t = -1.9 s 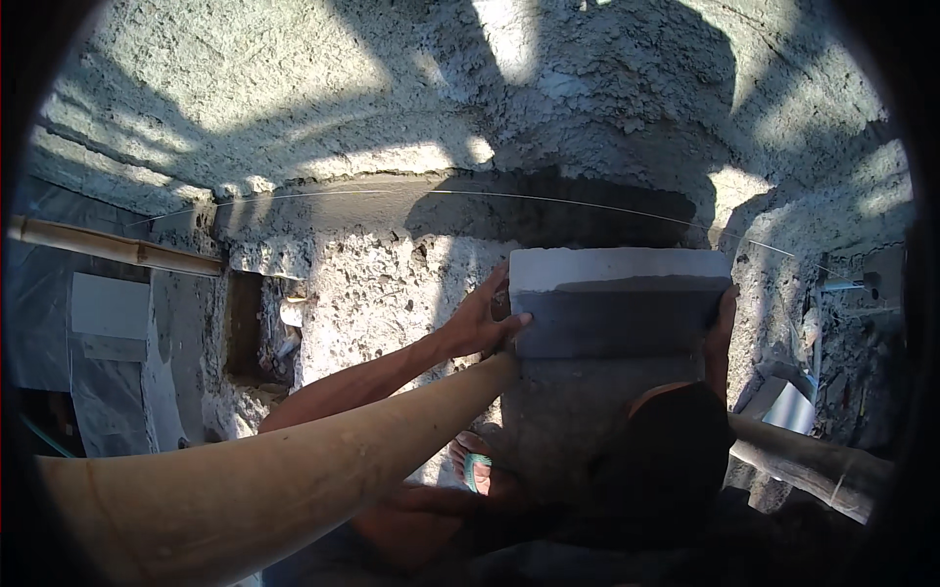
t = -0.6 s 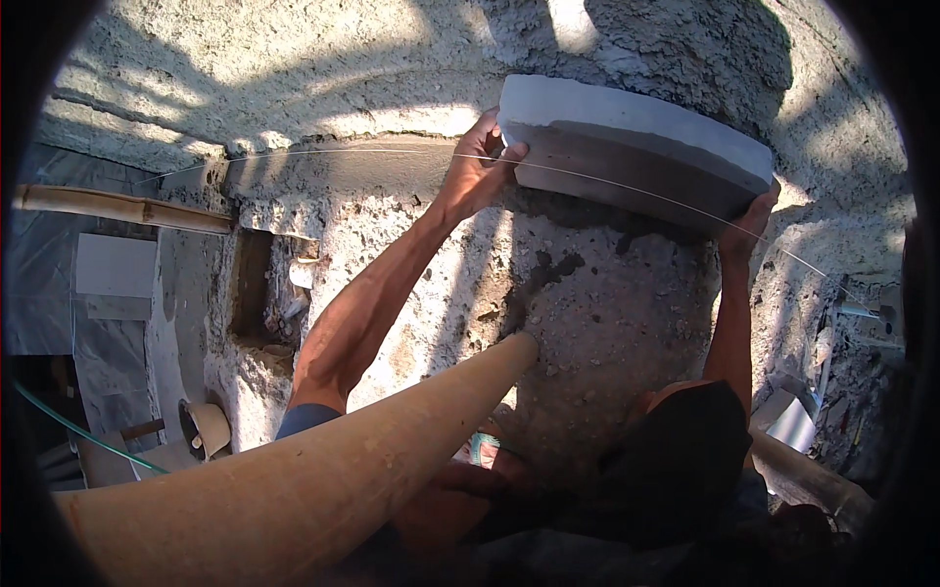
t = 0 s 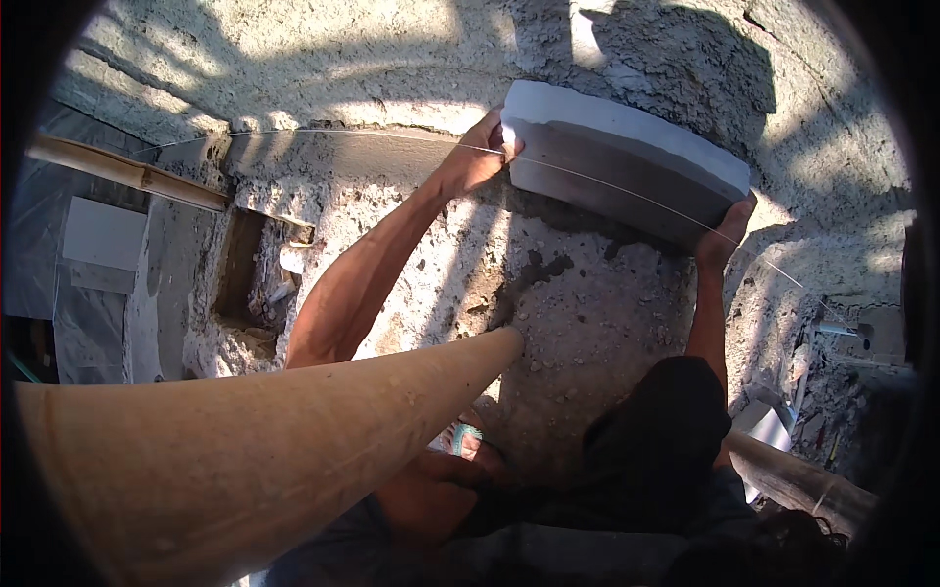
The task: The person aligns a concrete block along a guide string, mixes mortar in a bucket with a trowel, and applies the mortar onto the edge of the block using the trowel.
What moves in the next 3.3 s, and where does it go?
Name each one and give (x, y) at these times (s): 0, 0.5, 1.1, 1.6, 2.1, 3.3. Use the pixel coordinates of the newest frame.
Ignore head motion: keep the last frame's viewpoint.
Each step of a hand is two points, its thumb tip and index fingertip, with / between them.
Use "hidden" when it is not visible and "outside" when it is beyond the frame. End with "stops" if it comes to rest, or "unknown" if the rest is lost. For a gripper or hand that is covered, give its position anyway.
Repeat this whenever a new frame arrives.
light gray concrete block: (624, 161) (646, 174) (625, 172) (624, 182) (625, 185) (604, 157)
left hand: (526, 143)/(525, 104) (550, 166)/(539, 116) (521, 165)/(518, 109) (526, 184)/(504, 126) (526, 184)/(511, 140) (508, 154)/(501, 114)
right hand: (749, 204)/(730, 179) (764, 220)/(749, 195) (743, 215)/(729, 192) (741, 237)/(737, 204) (740, 234)/(732, 206) (731, 195)/(726, 176)

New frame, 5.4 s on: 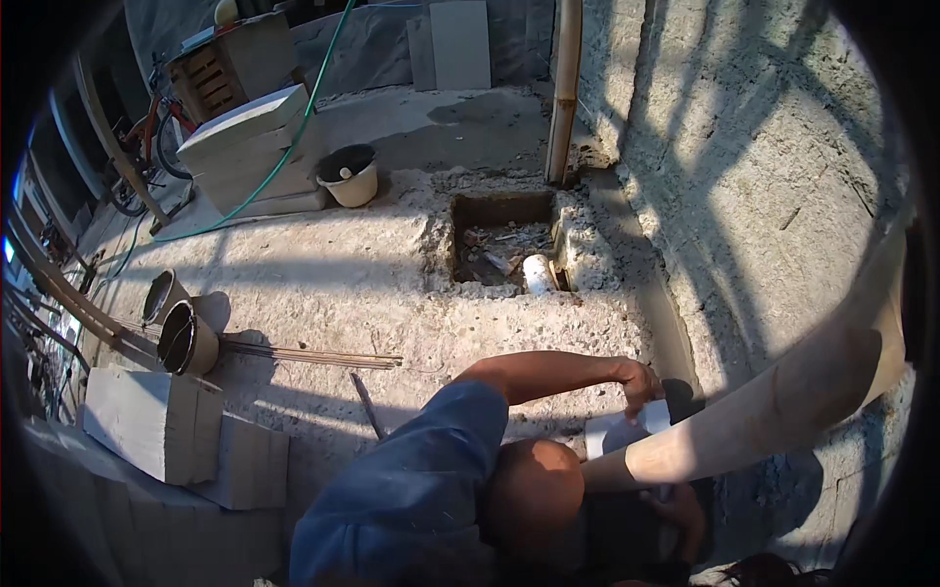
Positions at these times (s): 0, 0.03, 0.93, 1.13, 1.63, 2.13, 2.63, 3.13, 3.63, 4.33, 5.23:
light gray concrete block: (624, 439) (627, 440) (642, 522) (645, 556) outside outside (513, 463) (537, 356) (532, 347) (518, 332) (518, 332)
mortar-coated bucket: (188, 340) (188, 340) (188, 340) (188, 340) (188, 340) (188, 340) (188, 340) (188, 340) (188, 340) (188, 340) (207, 307)
left hand: (628, 427)/(648, 412) (626, 427)/(645, 410) (427, 520)/(426, 519) (367, 572)/(374, 565) (326, 564)/(336, 575) (250, 400)/(254, 389) (218, 416)/(220, 422) (263, 323)/(263, 354) (259, 276)/(266, 275) (191, 355)/(208, 394) (195, 329)/(191, 339)
right hand: (644, 501)/(658, 475) (637, 502)/(649, 472) (619, 551)/(655, 491) (634, 576)/(683, 509) outside outside (478, 531)/(579, 492) (530, 396)/(578, 374) (528, 383)/(570, 365) (398, 181)/(415, 199) (351, 160)/(347, 171)

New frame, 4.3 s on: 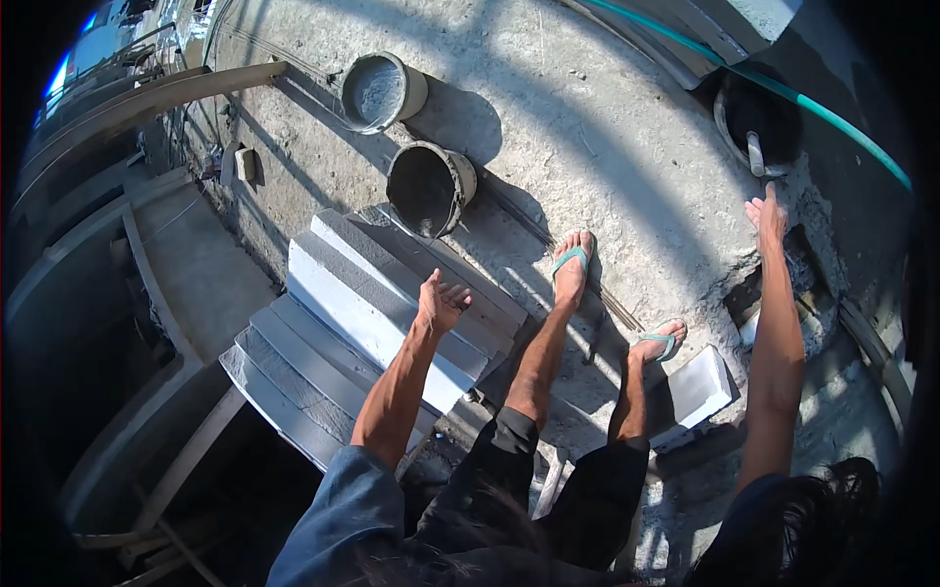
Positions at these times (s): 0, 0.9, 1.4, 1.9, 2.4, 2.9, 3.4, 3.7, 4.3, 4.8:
pointed trowel with pale handle: (752, 144) (750, 218) (639, 261) (748, 228) (713, 346) (663, 429) (709, 429) (729, 423) (879, 436) hidden
mortar-coated bucket: (430, 189) (446, 167) (570, 198) (702, 267) (637, 233) (434, 172) (416, 208) stops
left hand: (436, 269)/(446, 285) (430, 208)/(418, 206) (529, 231)/(514, 213) (651, 289)/(652, 261) (567, 261)/(564, 244) (410, 201)/(433, 201) (513, 325)/(485, 293) (659, 497)/(626, 479) unknown
right hand: (769, 182)/(763, 196) (753, 253)/(738, 244) (632, 344)/(646, 327) (717, 315)/(736, 292) (691, 400)/(697, 384) (627, 468)/(636, 450) (661, 466)/(640, 458) (696, 482)/(639, 450) (696, 467)/(674, 449) (757, 583)/(748, 561)

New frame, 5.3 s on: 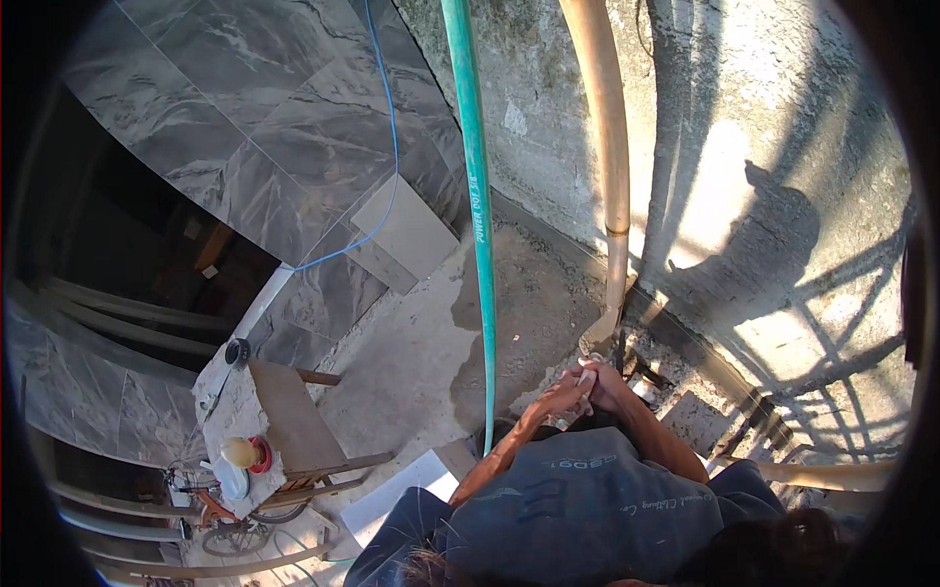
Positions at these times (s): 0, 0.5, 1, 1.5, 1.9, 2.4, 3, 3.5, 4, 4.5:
pointed trowel with pale handle: (595, 340) (529, 298) (506, 262) (515, 262) (558, 274) (611, 288) (597, 274) (573, 257) (631, 295) (626, 293)
left hand: (592, 374)/(590, 394) (454, 338)/(454, 339) (380, 404)/(382, 411) (397, 398)/(401, 410) (429, 239)/(429, 239) (497, 270)/(503, 270) (499, 282)/(506, 285) (493, 277)/(501, 280) (496, 273)/(503, 274) (500, 270)/(507, 271)
right hand: (585, 358)/(570, 370) (530, 319)/(539, 332) (515, 281)/(520, 282) (515, 271)/(524, 275) (555, 276)/(563, 289) (602, 296)/(606, 301) (587, 281)/(592, 289) (571, 266)/(580, 270) (625, 307)/(627, 312) (620, 305)/(623, 309)

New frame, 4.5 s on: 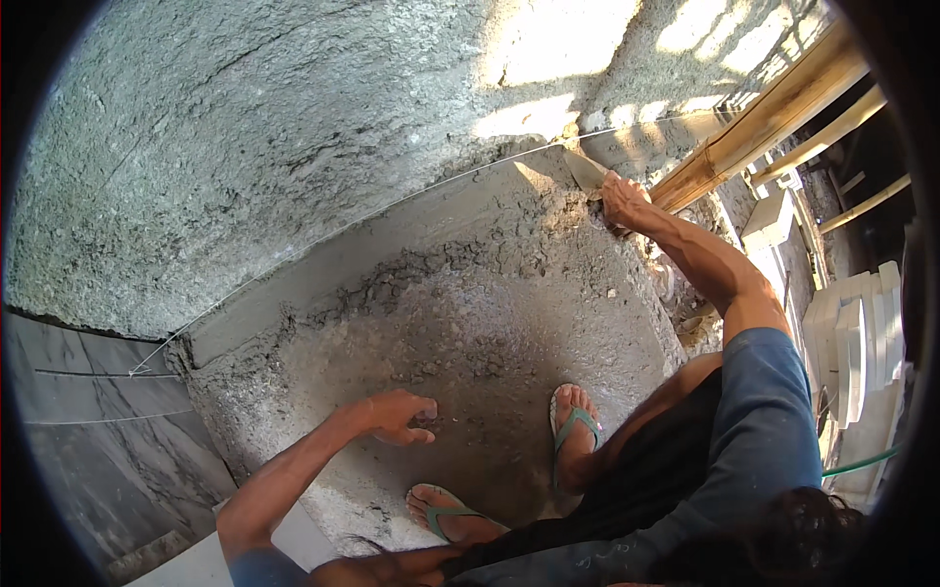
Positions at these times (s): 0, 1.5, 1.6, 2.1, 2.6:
pointed trowel with pale handle: (587, 173) (548, 193) (505, 234) (516, 283) (379, 307)
left hand: (433, 440)/(430, 417) (412, 440)/(405, 419) (414, 440)/(406, 419) (448, 471)/(441, 447) (424, 498)/(403, 470)
right hand: (609, 196)/(615, 195) (559, 222)/(572, 221) (532, 258)/(548, 255) (573, 297)/(555, 275) (444, 319)/(431, 289)

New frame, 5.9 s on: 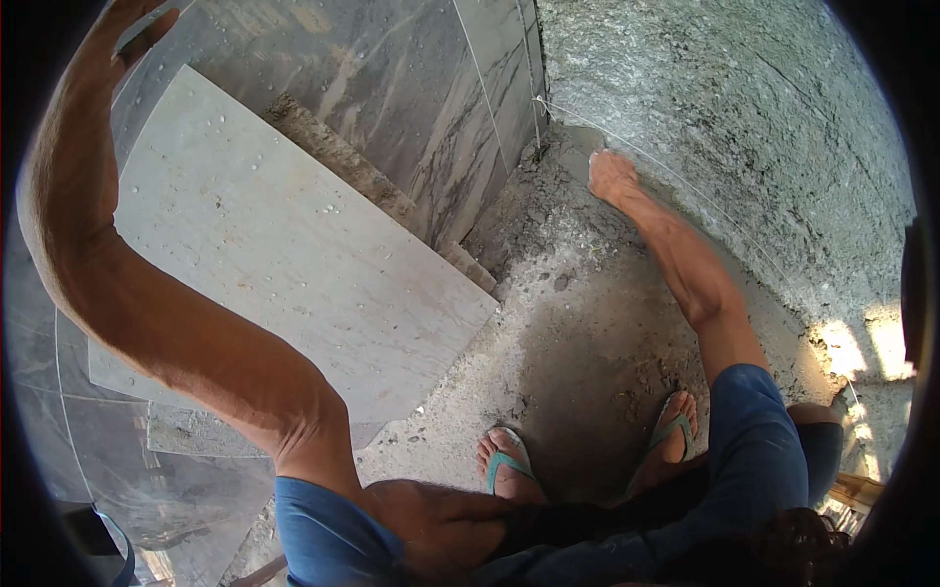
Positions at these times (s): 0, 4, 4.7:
pointed trowel with pale handle: (590, 147) (666, 309) (696, 388)
right hand: (601, 175)/(603, 162) (681, 335)/(683, 321) (717, 463)/(720, 453)

